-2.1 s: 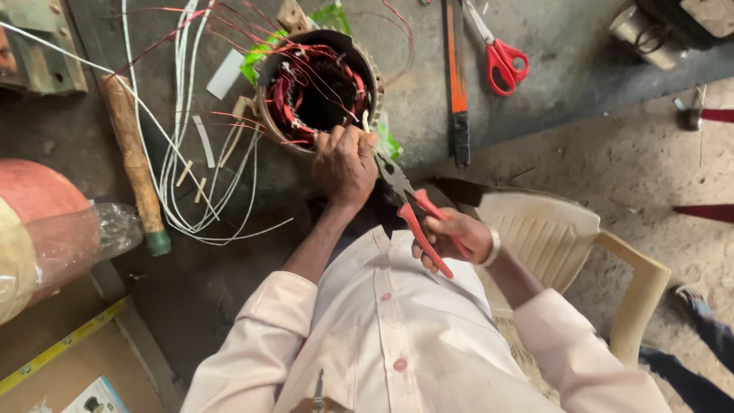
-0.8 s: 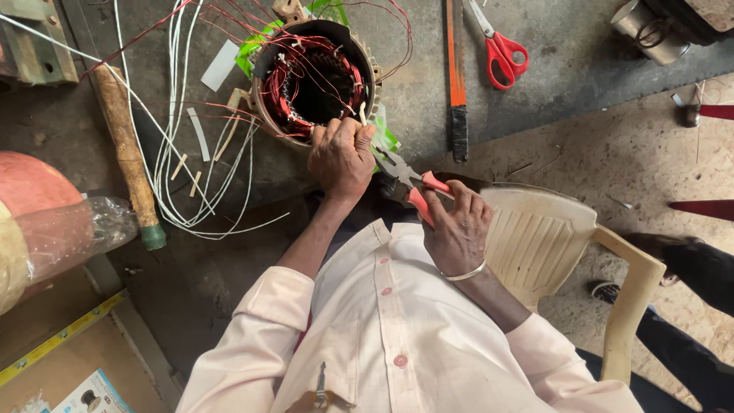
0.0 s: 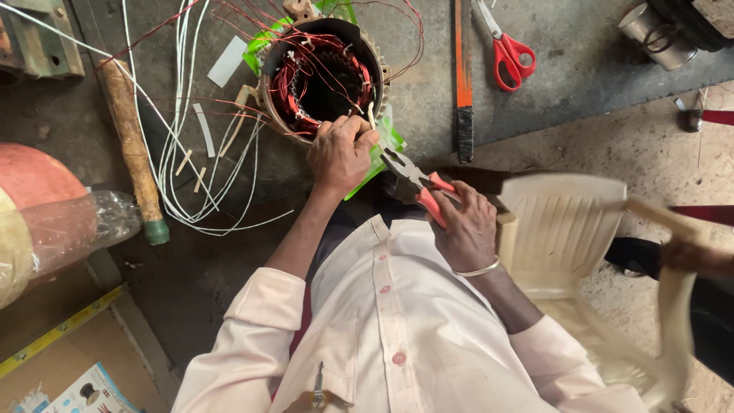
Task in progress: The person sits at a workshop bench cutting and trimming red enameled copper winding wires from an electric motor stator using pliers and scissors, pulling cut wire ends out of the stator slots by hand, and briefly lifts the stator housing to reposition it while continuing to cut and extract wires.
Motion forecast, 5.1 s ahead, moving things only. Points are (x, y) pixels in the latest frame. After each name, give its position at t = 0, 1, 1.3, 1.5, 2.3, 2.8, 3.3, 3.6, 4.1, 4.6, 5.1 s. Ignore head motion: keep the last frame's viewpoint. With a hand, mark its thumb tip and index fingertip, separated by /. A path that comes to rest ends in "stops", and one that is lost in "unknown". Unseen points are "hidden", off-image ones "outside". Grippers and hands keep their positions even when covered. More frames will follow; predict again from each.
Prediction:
red-handled pliers: (424, 187) (430, 196) (413, 187) (411, 201) (413, 188) (409, 187) (433, 206) (422, 187) (394, 195) stops
motor stator with red copper windings: (321, 80) (322, 79) (320, 82) (321, 81) (318, 82) (321, 83) (338, 82) (344, 83) (341, 89) stops
copper lead wire with cream sleeve: (372, 115) (369, 114) (369, 114) (370, 115) (365, 113) (365, 111) (385, 111) (394, 115) (390, 120) stops
left hand: (376, 135)/(365, 137) (375, 130)/(364, 135) (377, 131)/(364, 136) (377, 132)/(366, 135) (372, 128)/(360, 134) (373, 126)/(362, 131) (386, 131)/(380, 130) (397, 138)/(391, 134) (398, 144)/(388, 145) (397, 145)/(386, 143) (392, 145)/(382, 145)
right hand: (429, 221)/(432, 194) (428, 228)/(427, 206) (415, 214)/(418, 193) (416, 219)/(401, 210) (413, 213)/(416, 191) (408, 216)/(416, 195) (439, 228)/(424, 228) (421, 210)/(409, 195) (381, 213)/(367, 200) (371, 208)/(365, 199) (376, 205)/(372, 198)

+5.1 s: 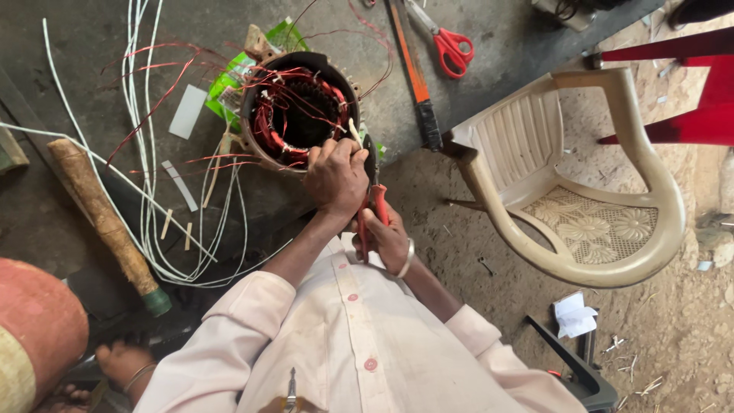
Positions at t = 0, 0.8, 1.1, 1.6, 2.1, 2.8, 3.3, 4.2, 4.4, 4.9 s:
red-handled pliers: (376, 195) (410, 195) (403, 197) (407, 215) (415, 197) (398, 204) (463, 178) (465, 67) stops
copper lead wire with cream sleeve: (354, 132) (349, 133) (347, 133) (351, 136) (351, 136) (347, 133) (348, 133) (348, 139) (342, 155) (348, 155)
left hand: (367, 152)/(358, 154) (360, 155)/(352, 156) (358, 153)/(352, 156) (362, 159)/(353, 160) (359, 158)/(351, 159) (358, 154)/(350, 157) (351, 158)/(349, 150) (350, 157)/(346, 154) (343, 163)/(336, 158) (341, 164)/(337, 162)
right hand: (367, 211)/(360, 206) (404, 218)/(406, 198) (404, 218)/(409, 209) (427, 224)/(413, 234) (420, 228)/(421, 203) (400, 228)/(404, 222) (452, 186)/(447, 190) (367, 157)/(347, 139) (362, 162)/(341, 152) (368, 166)/(347, 150)

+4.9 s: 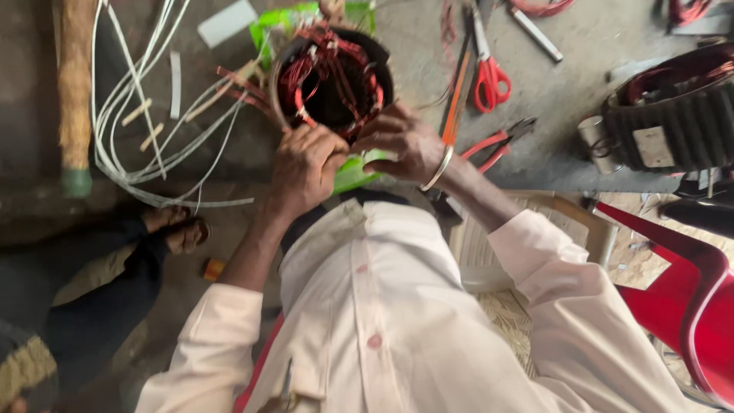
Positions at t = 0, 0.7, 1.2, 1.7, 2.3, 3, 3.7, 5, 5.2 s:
copper lead wire with cream sleeve: (353, 155) (359, 153) (355, 147) (356, 148) (351, 141) (343, 148) (343, 149) (341, 141) (344, 139)
left hand: (342, 159)/(339, 155) (358, 164)/(354, 151) (351, 163)/(348, 145) (350, 164)/(343, 143) (337, 146)/(344, 132) (327, 150)/(324, 147) (337, 150)/(336, 142) (336, 144)/(331, 142) (341, 141)/(336, 138)
right hand: (365, 176)/(355, 150) (367, 161)/(363, 147) (366, 147)/(363, 139) (358, 162)/(352, 145) (354, 153)/(355, 139) (354, 152)/(355, 143) (348, 157)/(347, 142) (343, 147)/(348, 137) (347, 147)/(350, 136)

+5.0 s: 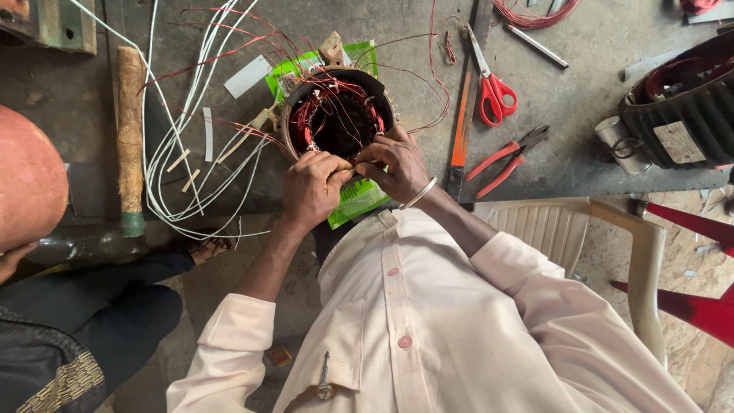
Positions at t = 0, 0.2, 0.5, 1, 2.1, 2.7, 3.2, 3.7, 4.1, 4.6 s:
copper lead wire with cream sleeve: (354, 168) (357, 165) (355, 168) (354, 163) (351, 165) (352, 162) (355, 162) (357, 162) (359, 164) (365, 157)
left hand: (350, 171)/(345, 169) (356, 167)/(351, 165) (350, 174)/(345, 167) (350, 168)/(348, 159) (347, 167)/(342, 160) (351, 166)/(352, 169) (354, 167)/(347, 162) (352, 166)/(351, 166) (355, 171)/(352, 168) (361, 155)/(363, 175)
right hand: (358, 173)/(361, 163) (361, 172)/(363, 162) (362, 169)/(364, 163) (359, 168)/(362, 162) (356, 163)/(361, 159) (357, 163)/(363, 160) (361, 166)/(363, 160) (362, 165)/(368, 162) (367, 167)/(367, 160) (368, 162)/(369, 158)

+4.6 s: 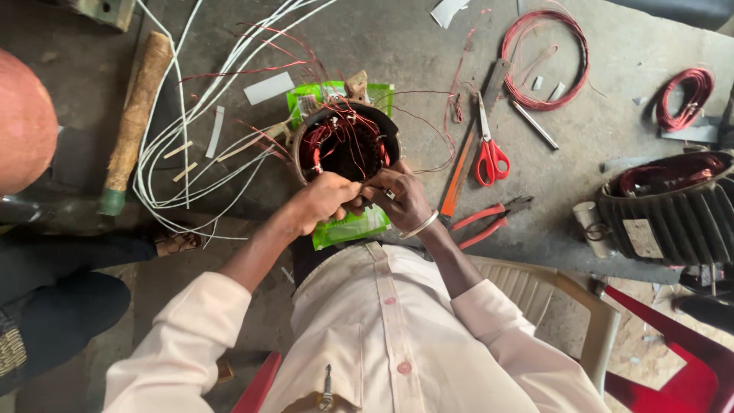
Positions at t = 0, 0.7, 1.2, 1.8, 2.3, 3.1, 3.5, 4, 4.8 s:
motor stator with red copper windings: (346, 149) (352, 149) (360, 142) (369, 143) (363, 150) (350, 148) stops
copper lead wire with cream sleeve: (362, 187) (370, 185) (377, 178) (387, 185) (381, 188) (369, 194) (358, 200) (363, 200) (365, 200)
left hand: (358, 184)/(355, 204) (365, 193)/(359, 195) (375, 180)/(369, 185) (376, 191)/(374, 189) (367, 200)/(365, 196) (354, 197)/(358, 194) (353, 205)/(353, 193) (346, 199)/(347, 199) (359, 202)/(356, 198)
right hand: (364, 193)/(366, 189) (373, 191)/(374, 185) (388, 180)/(385, 180) (400, 188)/(393, 178) (403, 199)/(397, 186) (382, 196)/(377, 188) (372, 201)/(368, 194) (375, 200)/(378, 195) (371, 205)/(375, 200)

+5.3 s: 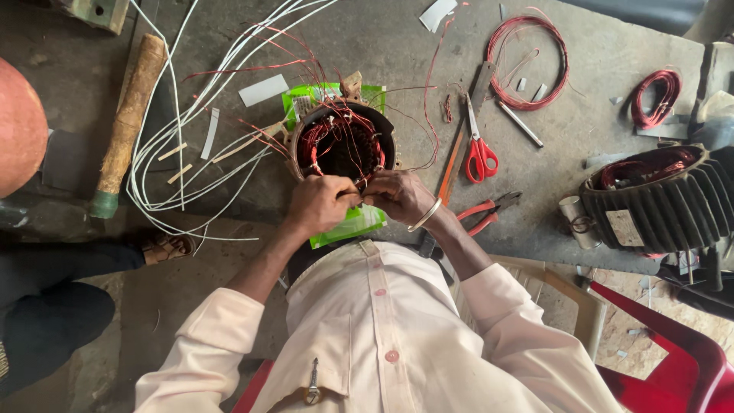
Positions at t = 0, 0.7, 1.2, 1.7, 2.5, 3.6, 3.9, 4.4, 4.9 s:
copper lead wire with cream sleeve: (360, 197) (359, 195) (367, 175) (354, 189) (359, 198) (355, 199) (353, 198) (346, 198) (345, 202)
left hand: (358, 195)/(355, 193) (349, 196)/(350, 190) (357, 173)/(355, 174) (352, 188)/(346, 187) (352, 198)/(351, 196) (348, 200)/(346, 196) (349, 202)/(344, 194) (343, 203)/(344, 194) (339, 201)/(343, 195)
right hand: (365, 202)/(367, 196) (374, 196)/(366, 186) (373, 181)/(369, 172) (361, 195)/(360, 187) (363, 199)/(361, 191) (360, 205)/(356, 194) (358, 206)/(354, 192) (352, 207)/(357, 199) (354, 210)/(358, 204)

